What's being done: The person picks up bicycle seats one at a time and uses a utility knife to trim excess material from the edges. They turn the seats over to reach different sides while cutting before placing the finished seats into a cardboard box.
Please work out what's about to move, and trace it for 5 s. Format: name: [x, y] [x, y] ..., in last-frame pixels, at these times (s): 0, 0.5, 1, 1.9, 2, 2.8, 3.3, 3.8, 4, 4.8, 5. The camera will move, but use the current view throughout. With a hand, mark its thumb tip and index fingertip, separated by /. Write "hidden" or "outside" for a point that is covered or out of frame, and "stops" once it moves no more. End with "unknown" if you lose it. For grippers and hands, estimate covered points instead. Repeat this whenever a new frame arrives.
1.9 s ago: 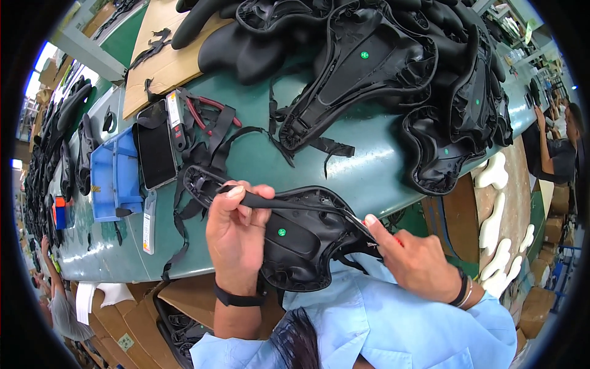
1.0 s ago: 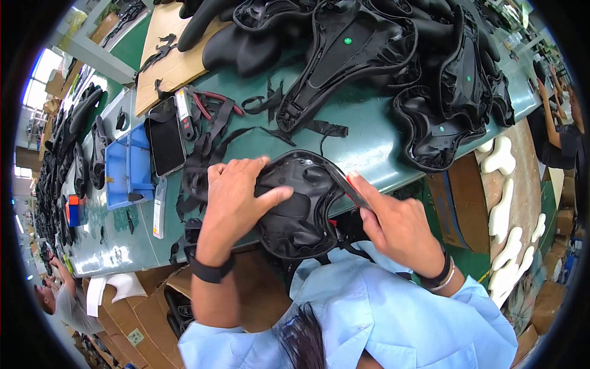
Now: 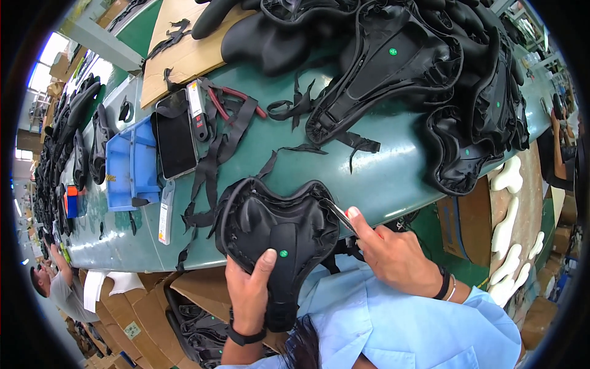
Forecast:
red utility knife: [355, 224] [330, 185] [330, 142] [371, 206] [373, 197] [381, 188] [417, 170] [399, 165] [378, 176] [380, 197] [385, 213]
black bicycle seat: [279, 243] [289, 255] [317, 217] [324, 217] [325, 218] [313, 224] hidden hidden hidden hidden hidden
black bicycle seat: [387, 63] [387, 63] [387, 63] [387, 63] [387, 63] [387, 63] [387, 63] [365, 139] [327, 194] stops
left hand: [271, 252]/[254, 230] [289, 266]/[256, 242] [337, 255]/[343, 258] [287, 161]/[285, 192] [295, 165]/[291, 195] [289, 205]/[249, 167] [311, 102]/[280, 67] [359, 175]/[324, 152] [358, 236]/[348, 234] [348, 199]/[344, 204] [351, 201]/[345, 206]
right hand: [366, 248]/[349, 210] [335, 219]/[336, 164] [324, 181]/[317, 136] [384, 225]/[370, 179] [389, 219]/[378, 173] [385, 206]/[382, 172] [412, 184]/[416, 152] [385, 191]/[390, 152] [370, 203]/[370, 169] [399, 215]/[389, 178] [402, 230]/[384, 193]

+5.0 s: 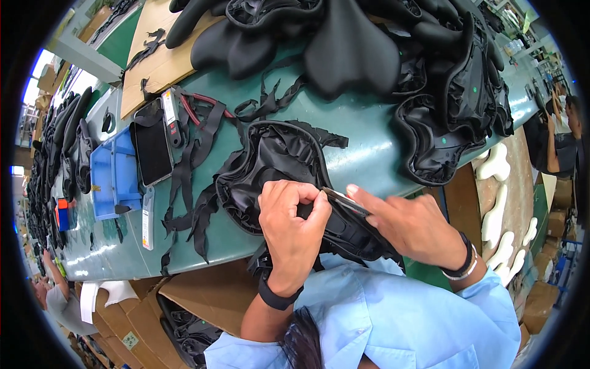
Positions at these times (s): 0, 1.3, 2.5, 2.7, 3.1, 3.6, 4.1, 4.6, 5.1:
red utility knife: [358, 207] [374, 173] [365, 226] [338, 203] [324, 133] [351, 194] [358, 215] [355, 209] [346, 206]
black bicycle seat: [297, 189] [292, 235] [252, 226] [255, 234] [263, 234] [275, 227] [265, 234] [272, 233] [258, 237]
left hand: [321, 197]/[315, 202] [267, 203]/[267, 184] [238, 197]/[229, 179] [239, 209]/[224, 189] [245, 216]/[212, 212] [302, 200]/[292, 213] [297, 189]/[283, 200] [278, 183]/[250, 152] [251, 246]/[240, 231]
right hand: [378, 223]/[354, 186] [359, 199]/[371, 156] [379, 241]/[354, 212] [339, 223]/[318, 183] [323, 171]/[317, 130] [371, 209]/[341, 182] [377, 232]/[353, 194] [361, 228]/[350, 185] [360, 222]/[342, 191]

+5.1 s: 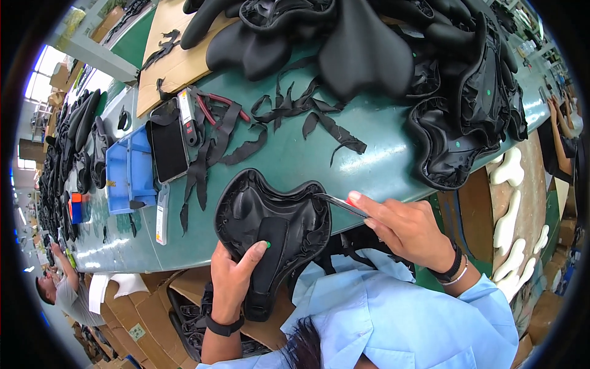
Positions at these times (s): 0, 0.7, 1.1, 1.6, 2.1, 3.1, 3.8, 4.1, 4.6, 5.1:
red utility knife: [358, 208] [373, 240] [290, 240] [285, 142] [321, 184] hidden [437, 177] [396, 198] [382, 190] [369, 219]
black bicycle seat: [270, 235] [277, 251] [259, 231] [287, 220] [268, 219] [91, 146] hidden hidden hidden hidden
black bicycle seat: [250, 50] [250, 50] [250, 50] [250, 50] [250, 50] [250, 50] [186, 130] [292, 192] [306, 191] [295, 193]
left hand: [263, 244]/[253, 229] [280, 260]/[251, 241] [254, 240]/[246, 220] [283, 169]/[270, 169] [248, 157]/[247, 185] [191, 103]/[167, 86] [111, 111]/[115, 101] [239, 155]/[234, 149] [323, 192]/[315, 189] [322, 195]/[313, 197]
right hand: [372, 224]/[354, 193] [372, 258]/[375, 214] [311, 259]/[287, 226] [295, 178]/[277, 141] [346, 212]/[318, 165] outside [422, 195]/[424, 169] [386, 219]/[393, 187] [383, 207]/[382, 169] [394, 240]/[370, 202]

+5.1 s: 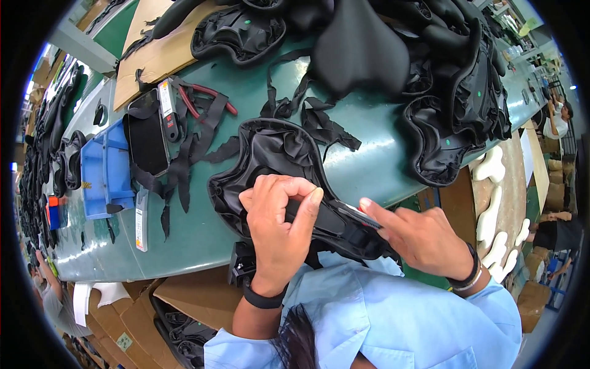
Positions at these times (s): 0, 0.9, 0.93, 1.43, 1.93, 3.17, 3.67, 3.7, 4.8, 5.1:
red utility knife: [364, 217] [388, 232] [378, 237] [374, 228] [402, 196] [336, 184] [369, 198] [369, 199] [329, 146] [366, 181]
black bicycle seat: [290, 192] [292, 190] [292, 190] [290, 187] [304, 172] [282, 181] [266, 223] [268, 220] [278, 226] [281, 228]
left hand: [319, 193]/[309, 196] [301, 218]/[299, 216] [300, 215]/[299, 213] [305, 208]/[301, 207] [331, 181]/[326, 174] [223, 170]/[220, 160] [241, 194]/[231, 175] [242, 192]/[233, 172] [300, 212]/[276, 193] [318, 205]/[301, 212]
right hand: [389, 237]/[366, 200] [377, 251]/[381, 210] [378, 252]/[374, 218] [400, 242]/[354, 227] [405, 214]/[402, 168] [332, 198]/[338, 168] [372, 203]/[345, 181] [373, 202]/[344, 184] [333, 181]/[327, 121] [381, 196]/[363, 162]

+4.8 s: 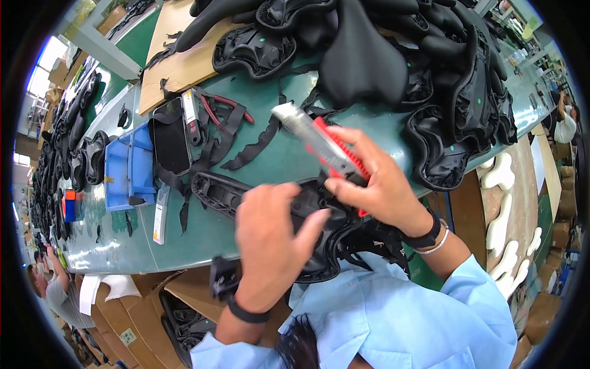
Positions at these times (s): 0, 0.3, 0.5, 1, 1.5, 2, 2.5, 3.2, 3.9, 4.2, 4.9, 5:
red utility knife: [330, 152] [365, 184] [375, 195] [382, 210] [358, 192] [350, 203] [380, 235] [306, 151] [346, 160] [332, 173] [375, 194] [385, 190]
black bicycle seat: [286, 224] [290, 223] [296, 219] [290, 224] [291, 214] [277, 233] [282, 246] [296, 213] [295, 211] [298, 215] [304, 213] [281, 209]
left hand: [307, 213]/[285, 194] [323, 206]/[307, 213] [314, 196]/[296, 208] [329, 196]/[308, 201] [286, 207]/[260, 168] [268, 241]/[253, 222] [282, 256]/[255, 237] [311, 242]/[332, 254] [302, 165]/[288, 170] [288, 158]/[284, 165] [284, 204]/[253, 173] [252, 201]/[226, 176]
right hand: [334, 183]/[329, 130] [381, 198]/[361, 166] [386, 212]/[356, 189] [386, 230]/[365, 196] [372, 209]/[354, 173] [365, 223]/[350, 191] [372, 252]/[371, 209] [306, 191]/[297, 149] [358, 176]/[340, 137] [352, 195]/[328, 159] [377, 211]/[377, 187] [382, 206]/[380, 186]

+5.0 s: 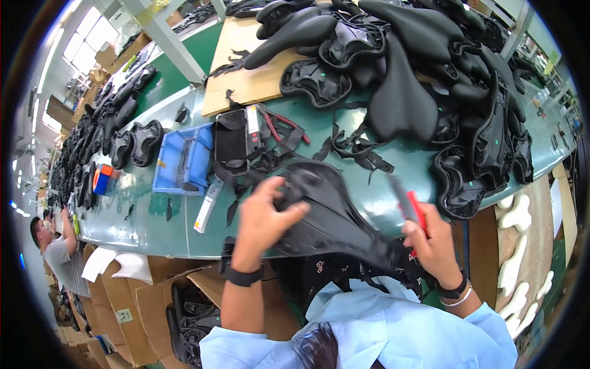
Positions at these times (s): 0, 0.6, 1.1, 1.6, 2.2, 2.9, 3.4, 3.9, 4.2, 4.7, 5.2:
red utility knife: [412, 210] [410, 207] [424, 206] [418, 223] [380, 190] [408, 225] [388, 225] [436, 208] [434, 195] [437, 181] [410, 235]
black bicycle seat: [323, 217] [135, 116] hidden hidden hidden hidden hidden hidden hidden hidden hidden
black bicycle seat: [315, 82] [314, 81] [259, 89] [346, 192] [348, 191] [344, 189] [340, 187] [355, 193] stops
left hand: [299, 206]/[276, 183] [315, 91]/[283, 86] [246, 97]/[216, 74] [339, 190]/[331, 183] [356, 189]/[351, 189] [341, 224]/[342, 212] [345, 207]/[343, 204] [371, 215]/[370, 211] [378, 206]/[376, 203] [378, 201]/[374, 197] [381, 192]/[375, 190]
right hand: [408, 223]/[408, 207] [406, 219]/[404, 205] [414, 217]/[418, 200] [407, 237]/[415, 213] [395, 205]/[386, 173] [415, 240]/[407, 212] [403, 241]/[371, 219] [454, 216]/[421, 203] [448, 194]/[415, 199] [446, 201]/[429, 172] [413, 238]/[415, 208]

